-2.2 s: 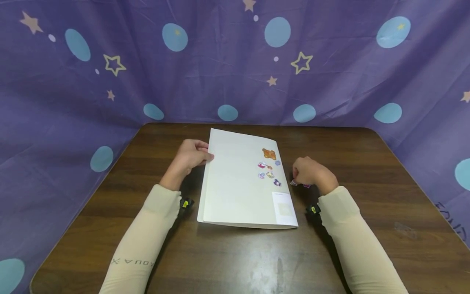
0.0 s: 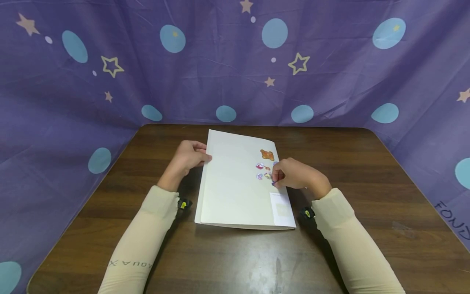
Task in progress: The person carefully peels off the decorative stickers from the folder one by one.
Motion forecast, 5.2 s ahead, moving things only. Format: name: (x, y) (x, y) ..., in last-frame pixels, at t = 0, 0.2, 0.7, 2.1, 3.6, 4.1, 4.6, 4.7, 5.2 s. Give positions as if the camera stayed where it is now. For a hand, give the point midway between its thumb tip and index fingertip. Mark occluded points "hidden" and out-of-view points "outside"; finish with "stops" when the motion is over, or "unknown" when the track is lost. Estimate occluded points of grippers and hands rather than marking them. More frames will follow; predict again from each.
dark purple character sticker: (275, 183) (275, 183) (278, 181) (298, 180) hidden hidden hidden hidden (299, 183)
cream character sticker: (268, 176) (268, 176) (268, 176) (268, 176) (268, 175) (269, 175) (279, 176) (283, 175) (291, 175)
right hand: (270, 185) (270, 185) (275, 180) (289, 174) (265, 174) (267, 175) (279, 174) (281, 173) (288, 176)

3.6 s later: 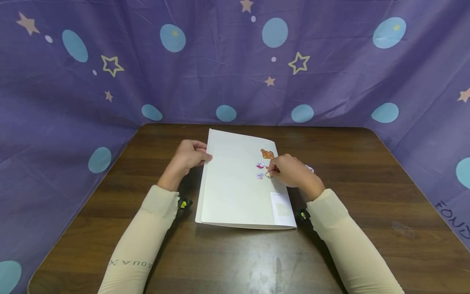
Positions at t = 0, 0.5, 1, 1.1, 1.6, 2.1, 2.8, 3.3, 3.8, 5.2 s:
cream character sticker: (268, 175) (269, 174) (279, 175) (283, 175) (291, 174) (290, 177) hidden hidden hidden hidden
right hand: (265, 174) (268, 174) (279, 173) (281, 173) (288, 175) (287, 178) (275, 170) (261, 172) (255, 179) (254, 180)

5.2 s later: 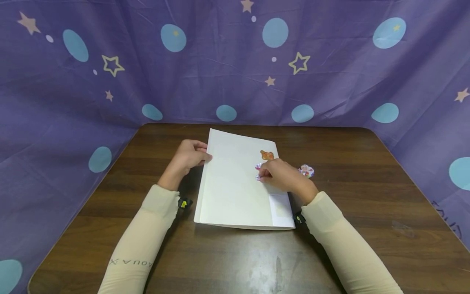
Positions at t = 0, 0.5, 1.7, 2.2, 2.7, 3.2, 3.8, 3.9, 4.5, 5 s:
right hand: (255, 179) (255, 180) (254, 180) (256, 180) (255, 176) (258, 175) (253, 179) (252, 177) (253, 170) (267, 167)

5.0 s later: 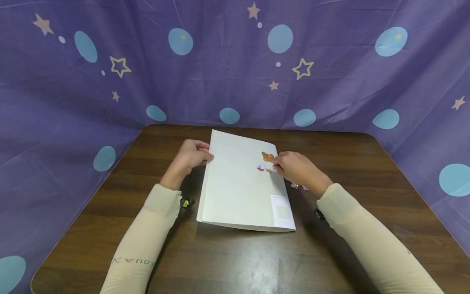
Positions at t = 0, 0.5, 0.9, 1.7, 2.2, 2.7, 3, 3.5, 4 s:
right hand: (270, 169) (284, 169) (287, 171) (272, 167) (261, 169) (255, 171) (254, 171) (258, 168) (262, 166)

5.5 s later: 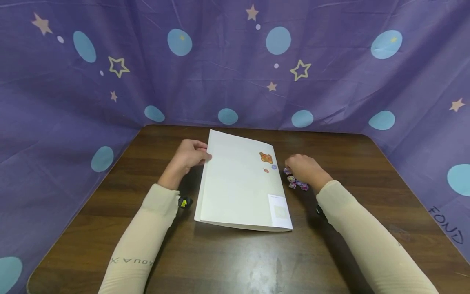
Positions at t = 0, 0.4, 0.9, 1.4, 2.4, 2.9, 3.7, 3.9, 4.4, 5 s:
small orange sticker: (266, 171) (266, 171) (266, 171) (265, 171) (264, 172) (264, 172) (269, 168) (273, 169) (282, 174) hidden
right hand: (285, 171) (281, 171) (266, 171) (262, 173) (264, 174) (263, 173) (266, 168) (272, 168) (284, 170) (279, 169)

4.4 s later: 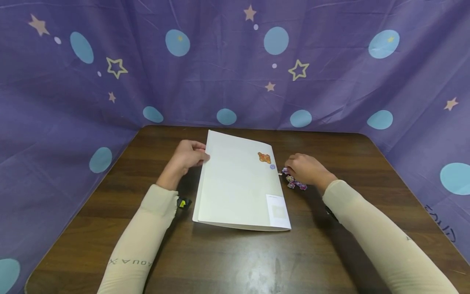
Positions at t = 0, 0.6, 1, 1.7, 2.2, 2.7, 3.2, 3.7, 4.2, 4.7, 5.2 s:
round blue sticker: (272, 167) (272, 167) (272, 167) (272, 168) (271, 168) hidden hidden hidden hidden (288, 157) hidden
right hand: (283, 170) (278, 169) (269, 169) (266, 169) (268, 170) (268, 169) (271, 168) (278, 167) (286, 169) (287, 171) (273, 164)

